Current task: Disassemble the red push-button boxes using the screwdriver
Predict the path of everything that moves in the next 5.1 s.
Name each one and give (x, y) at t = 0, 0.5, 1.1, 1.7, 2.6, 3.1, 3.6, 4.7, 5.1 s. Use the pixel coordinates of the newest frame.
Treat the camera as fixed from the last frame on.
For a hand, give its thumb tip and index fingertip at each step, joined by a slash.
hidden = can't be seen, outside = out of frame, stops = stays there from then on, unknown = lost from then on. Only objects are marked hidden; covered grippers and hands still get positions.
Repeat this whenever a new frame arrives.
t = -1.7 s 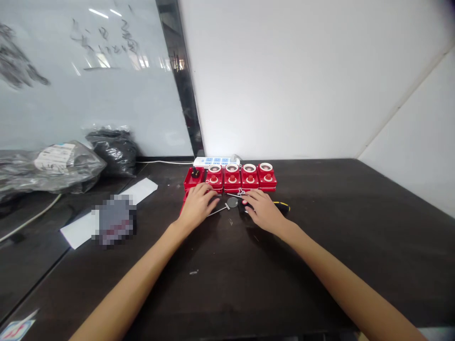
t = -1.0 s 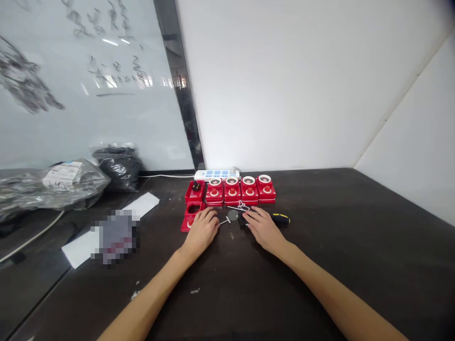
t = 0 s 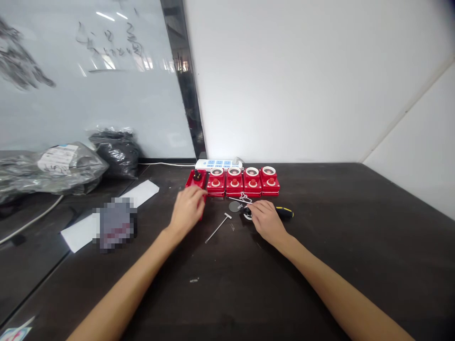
black round disc: (242, 212) (242, 212) (241, 213) (235, 216) (191, 191) (196, 195) hidden hidden hidden
gray round disc: (234, 206) (234, 206) (234, 206) (234, 206) (234, 206) (234, 206) (234, 206) (203, 192) (195, 194)
left hand: (203, 198)/(207, 195) (192, 196)/(202, 188) (233, 214)/(235, 204) (231, 215)/(232, 214) (186, 194)/(189, 191) (193, 197)/(197, 196) (186, 192)/(187, 191) (190, 196)/(192, 192) (189, 198)/(191, 195)
right hand: (253, 213)/(244, 208) (253, 213)/(244, 209) (248, 212)/(245, 215) (244, 219)/(240, 217) (249, 218)/(244, 220) (249, 218)/(243, 221) (235, 213)/(234, 208) (210, 192)/(211, 194) (201, 193)/(201, 194)

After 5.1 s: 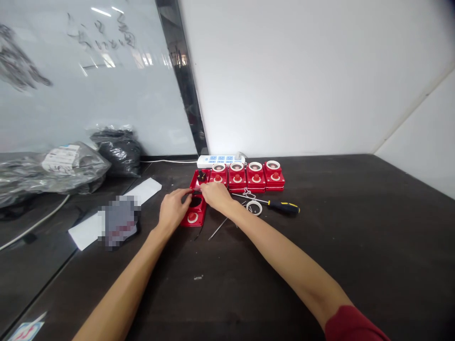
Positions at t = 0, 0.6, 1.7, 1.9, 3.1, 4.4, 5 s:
white plastic ring: (254, 207) (254, 207) (254, 207) (254, 207) (230, 209) (230, 214) (196, 176)
gray round disc: (197, 191) (199, 190) (237, 207) (231, 204) (230, 209) (230, 214) (196, 176)
left hand: (191, 195)/(193, 192) (193, 196)/(198, 192) (237, 211)/(232, 207) (232, 208)/(226, 205) (229, 208)/(225, 204) (231, 212)/(229, 211) (193, 176)/(193, 178)
right hand: (202, 189)/(203, 191) (204, 189)/(204, 191) (239, 204)/(243, 203) (247, 199)/(247, 201) (239, 207)/(233, 198) (236, 213)/(236, 213) (243, 205)/(239, 205)

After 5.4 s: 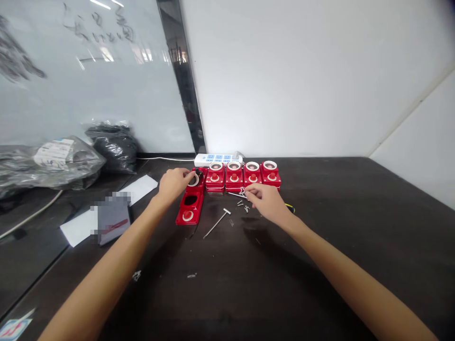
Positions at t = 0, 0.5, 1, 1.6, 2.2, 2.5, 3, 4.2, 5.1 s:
white T-shaped plastic pin: (216, 224) (216, 224) (216, 224) (216, 224) (216, 224) (216, 224) (216, 224) (208, 194) (191, 189)
left hand: (195, 174)/(192, 176) (224, 199)/(227, 196) (240, 206)/(241, 206) (240, 211)/(241, 211) (197, 179)/(196, 179) (192, 176)/(193, 178) (179, 183)/(182, 184) (205, 197)/(206, 201) (189, 179)/(189, 180)
right hand: (248, 194)/(244, 194) (244, 211)/(247, 207) (250, 211)/(249, 212) (256, 213)/(252, 214) (257, 214)/(250, 211) (240, 194)/(234, 195) (198, 174)/(197, 176) (265, 203)/(262, 206) (247, 188)/(246, 191)

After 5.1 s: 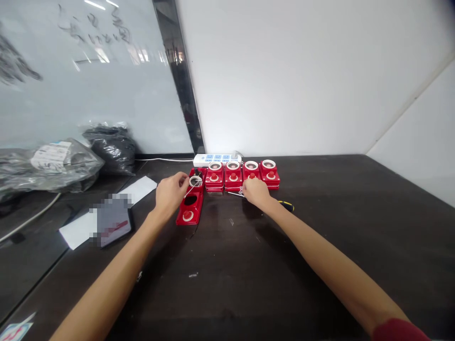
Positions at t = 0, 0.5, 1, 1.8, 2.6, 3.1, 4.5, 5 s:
red box cover with round hole: (189, 208) (189, 208) (189, 208) (189, 208) (192, 207) (193, 206) (179, 214) (179, 214)
red push-button box: (214, 176) (214, 176) (214, 176) (214, 176) (214, 176) (214, 176) (225, 194) (229, 214)
black and yellow screwdriver: (284, 205) (284, 205) (284, 205) (284, 205) (284, 205) (271, 203) (293, 191) (284, 198)
white string: (242, 191) (221, 190) (175, 168) (196, 170) (199, 177) stops
left hand: (188, 179)/(188, 181) (223, 193)/(224, 198) (179, 144)/(182, 147) (194, 152)/(195, 156) (199, 201)/(187, 187) (200, 201)/(185, 185) (230, 187)/(232, 176) (231, 205)/(235, 193)
right hand: (246, 187)/(245, 191) (226, 185)/(224, 189) (252, 205)/(248, 207) (256, 207)/(252, 209) (255, 209)/(251, 210) (265, 200)/(260, 201) (296, 196)/(289, 194) (286, 201)/(280, 198)

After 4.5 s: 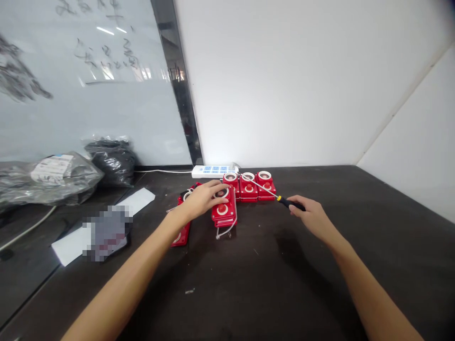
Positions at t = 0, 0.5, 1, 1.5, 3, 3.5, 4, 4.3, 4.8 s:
red box cover with round hole: (181, 230) (181, 230) (188, 221) (190, 214) stops
red push-button box: (223, 206) (227, 226) (226, 225) (226, 225) (225, 219) (220, 213) (220, 215) (221, 216) (217, 214)
black and yellow screwdriver: (288, 203) (280, 209) (276, 215) stops
white T-shaped pin with string: (218, 232) (218, 232) (218, 232) (218, 232) (218, 232) (220, 241) (237, 233) (238, 228) (237, 228)
left hand: (227, 199)/(229, 188) (229, 217)/(233, 205) (187, 230)/(182, 210) (187, 217)/(184, 204) (233, 228)/(223, 203) (220, 219)/(218, 200) (218, 223)/(217, 205) (221, 226)/(221, 208) (215, 223)/(215, 205)
right hand: (291, 207)/(285, 205) (282, 212)/(277, 209) (279, 218)/(274, 215) (279, 218)/(274, 214) (235, 246)/(237, 242) (230, 244)/(228, 244) (256, 231)/(254, 237) (241, 235)/(244, 231) (253, 226)/(254, 232)

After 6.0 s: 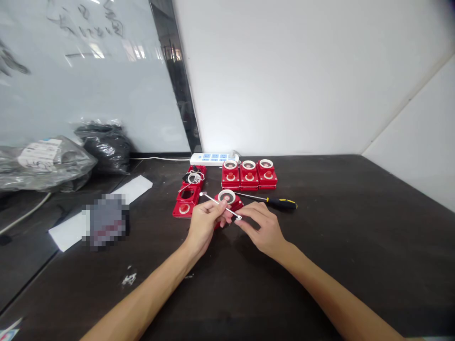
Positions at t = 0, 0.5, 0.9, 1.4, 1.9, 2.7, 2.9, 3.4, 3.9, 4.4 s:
white T-shaped pin with string: (220, 206) (225, 208) (240, 197) (251, 196) (251, 196) (249, 195) (250, 195) (251, 196) (255, 204) (248, 201)
left hand: (229, 202)/(229, 211) (234, 205)/(228, 220) (244, 220)/(240, 222) (239, 219)/(246, 218) (243, 222)/(246, 216) (244, 219)/(241, 214) (244, 219)/(241, 214) (245, 219)/(243, 216) (241, 215)/(241, 216) (243, 221)/(245, 219)
right hand: (238, 220)/(236, 218) (235, 221)/(236, 227) (241, 211)/(241, 215) (244, 212)/(248, 217) (241, 214)/(247, 219) (242, 212)/(244, 216) (242, 212)/(243, 216) (241, 213)/(243, 217) (242, 215)/(241, 223) (242, 214)/(243, 222)

